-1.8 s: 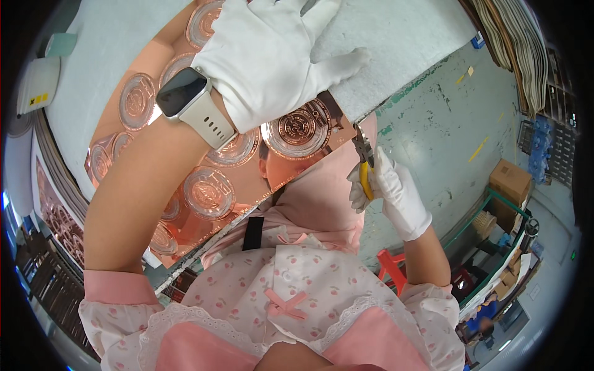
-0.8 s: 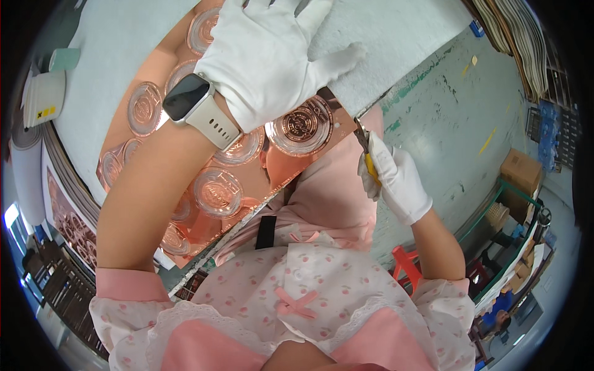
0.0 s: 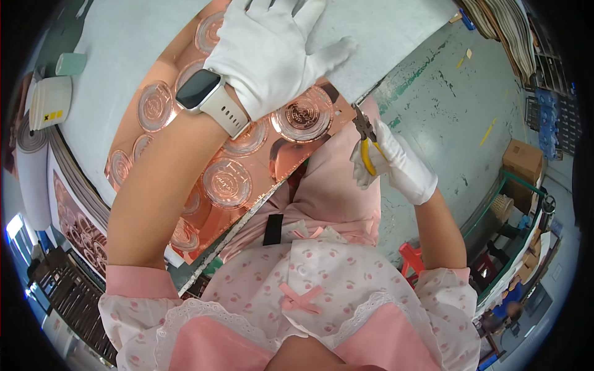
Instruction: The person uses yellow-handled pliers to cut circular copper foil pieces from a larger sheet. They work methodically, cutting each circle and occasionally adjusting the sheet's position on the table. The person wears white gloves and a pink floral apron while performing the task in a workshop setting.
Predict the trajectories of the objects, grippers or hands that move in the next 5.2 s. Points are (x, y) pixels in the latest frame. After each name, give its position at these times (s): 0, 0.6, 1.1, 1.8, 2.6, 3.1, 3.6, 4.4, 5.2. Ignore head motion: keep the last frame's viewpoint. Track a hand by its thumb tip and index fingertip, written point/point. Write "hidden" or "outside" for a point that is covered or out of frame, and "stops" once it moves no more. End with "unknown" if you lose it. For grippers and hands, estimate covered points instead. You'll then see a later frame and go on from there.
embossed copper foil sheet: (223, 139) (224, 139) (223, 139) (221, 138) (199, 110) stops
yellow-handled pliers: (367, 137) (367, 138) (369, 137) (363, 134) (373, 111) (372, 120) (373, 111) hidden hidden
right hand: (378, 123)/(357, 155) (380, 117)/(362, 162) (384, 110)/(361, 164) (370, 110)/(357, 155) (375, 79)/(373, 131) (372, 91)/(367, 124) (369, 104)/(367, 111) (374, 116)/(364, 91) (327, 21)/(326, 17)

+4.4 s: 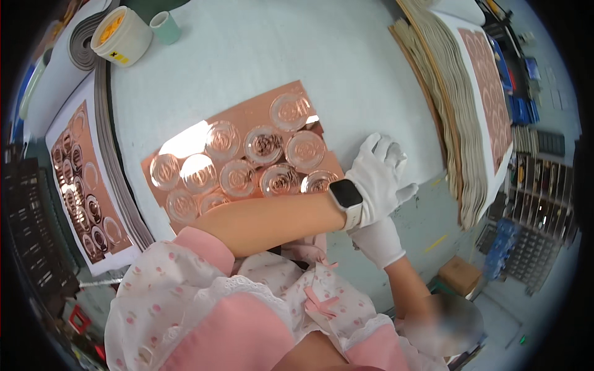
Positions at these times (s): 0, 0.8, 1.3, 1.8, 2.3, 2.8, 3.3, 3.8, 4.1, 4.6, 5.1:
embossed copper foil sheet: (241, 167) (241, 167) (241, 167) (244, 142) (244, 146) (243, 145) (244, 144) (263, 166) (253, 71) (278, 96) (274, 99)
yellow-handled pliers: hidden hidden hidden (364, 124) (371, 123) (365, 128) (375, 129) (403, 158) (416, 116) (410, 132) (398, 146)
left hand: (412, 187)/(404, 156) (392, 92)/(381, 84) (387, 94)/(381, 84) (303, 84)/(292, 65) (305, 86)/(293, 66) (306, 85)/(293, 66) (308, 87)/(299, 66) (251, 111)/(227, 111) (236, 15)/(232, 8) (241, 150)/(260, 132) (327, 138)/(320, 112)
right hand: (350, 218)/(351, 200) (356, 145)/(357, 136) (354, 140)/(352, 134) (358, 130)/(376, 139) (365, 129)/(376, 131) (368, 134)/(377, 136) (370, 136)/(380, 136) (385, 171)/(382, 177) (404, 115)/(401, 128) (399, 136)/(401, 147) (391, 154)/(401, 167)

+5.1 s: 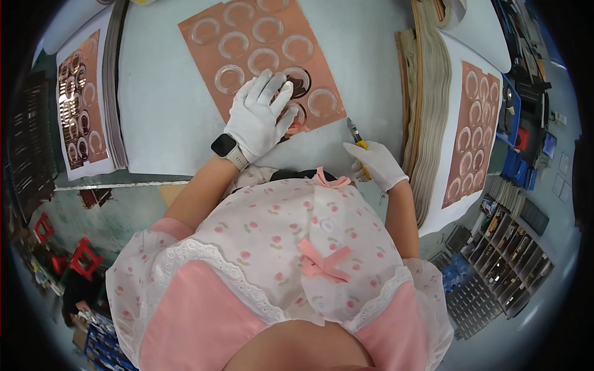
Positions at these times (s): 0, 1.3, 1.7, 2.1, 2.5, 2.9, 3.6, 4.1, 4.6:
yellow-handled pliers: (358, 141) (359, 142) (359, 140) (359, 141) (357, 140) (359, 139) (369, 109) (334, 10) (317, 1)
left hand: (289, 111)/(290, 87) (332, 90)/(334, 65) (331, 88)/(334, 64) (330, 86)/(334, 64) (333, 87)/(335, 64) (333, 88)/(335, 64) (287, 22)/outside outside (283, 0)/outside
right hand: (347, 145)/(354, 160) (346, 147)/(357, 159) (347, 144)/(357, 157) (346, 145)/(357, 158) (344, 143)/(355, 156) (346, 142)/(354, 156) (360, 112)/(368, 116) (326, 15)/(342, 15) (314, 6)/(329, 5)

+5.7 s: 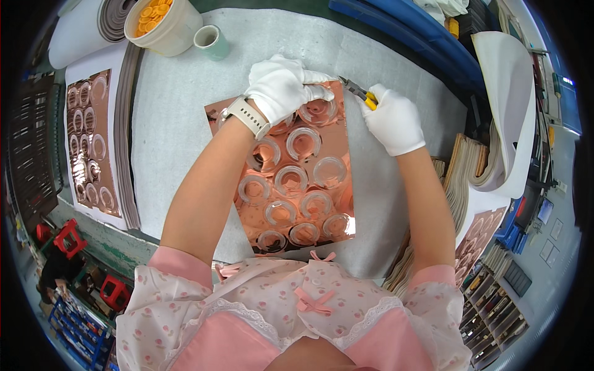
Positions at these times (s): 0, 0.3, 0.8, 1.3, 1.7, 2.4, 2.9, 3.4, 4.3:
embossed copper foil sheet: (290, 170) (290, 168) (291, 169) (287, 165) (287, 162) (294, 165) (165, 349) (278, 169) (277, 164)
yellow-handled pliers: (364, 96) (370, 83) (369, 67) (336, 78) (286, 86) (300, 50) (429, 264) (352, 261) (358, 235)
left hand: (324, 95)/(320, 79) (327, 96)/(320, 81) (327, 89)/(321, 67) (201, 128)/(201, 119) (222, 107)/(229, 113) (237, 123)/(241, 128) (178, 369)/outside (319, 223)/(326, 194) (321, 223)/(328, 200)
right hand: (365, 103)/(371, 99) (379, 87)/(381, 84) (358, 81)/(371, 83) (321, 85)/(328, 88) (280, 94)/(282, 82) (288, 67)/(300, 59) (423, 253)/(415, 248) (343, 267)/(345, 261) (350, 249)/(364, 238)

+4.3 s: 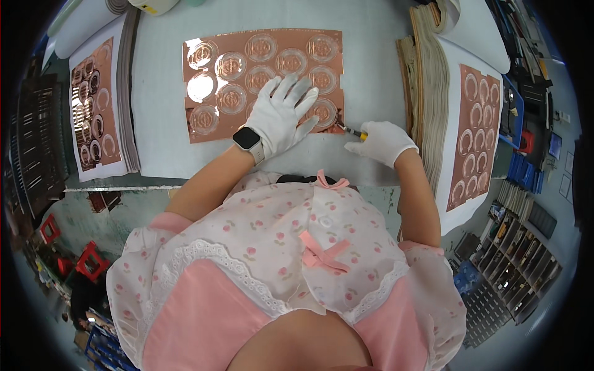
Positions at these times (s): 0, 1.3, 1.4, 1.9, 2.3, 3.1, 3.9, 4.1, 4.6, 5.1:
yellow-handled pliers: (358, 134) (372, 130) (372, 142) (364, 140) (364, 142) (364, 81) (368, 71) (368, 72) (368, 69) (369, 55)
left hand: (313, 118)/(313, 92) (331, 135)/(336, 107) (329, 138)/(334, 107) (329, 139)/(336, 105) (329, 140)/(336, 105) (328, 141)/(335, 107) (342, 77)/(339, 34) (344, 81)/(341, 38) (345, 72)/(344, 36) (346, 70)/(343, 34)
right hand: (353, 148)/(367, 141) (358, 125)/(359, 127) (356, 134)/(361, 129) (352, 138)/(358, 130) (355, 141)/(360, 134) (358, 80)/(361, 74) (356, 63)/(357, 60) (353, 69)/(354, 63) (350, 69)/(354, 63) (352, 53)/(355, 48)

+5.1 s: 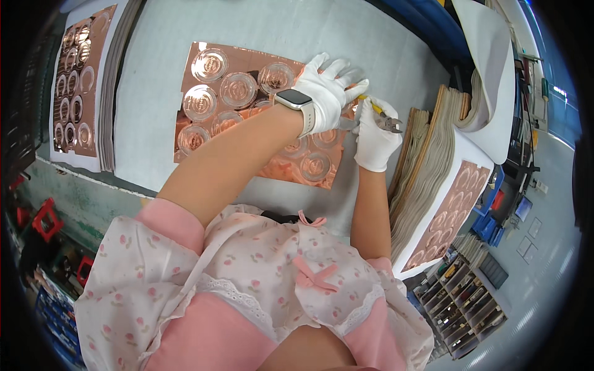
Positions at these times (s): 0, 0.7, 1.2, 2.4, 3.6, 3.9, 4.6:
yellow-handled pliers: (381, 114) (378, 132) (378, 127) (390, 122) (387, 106) (391, 96) (405, 90)
right hand: (364, 106)/(370, 102) (362, 119)/(366, 116) (360, 116)/(364, 112) (372, 109)/(376, 107) (369, 93)/(372, 91) (375, 82)/(379, 81) (409, 81)/(398, 73)

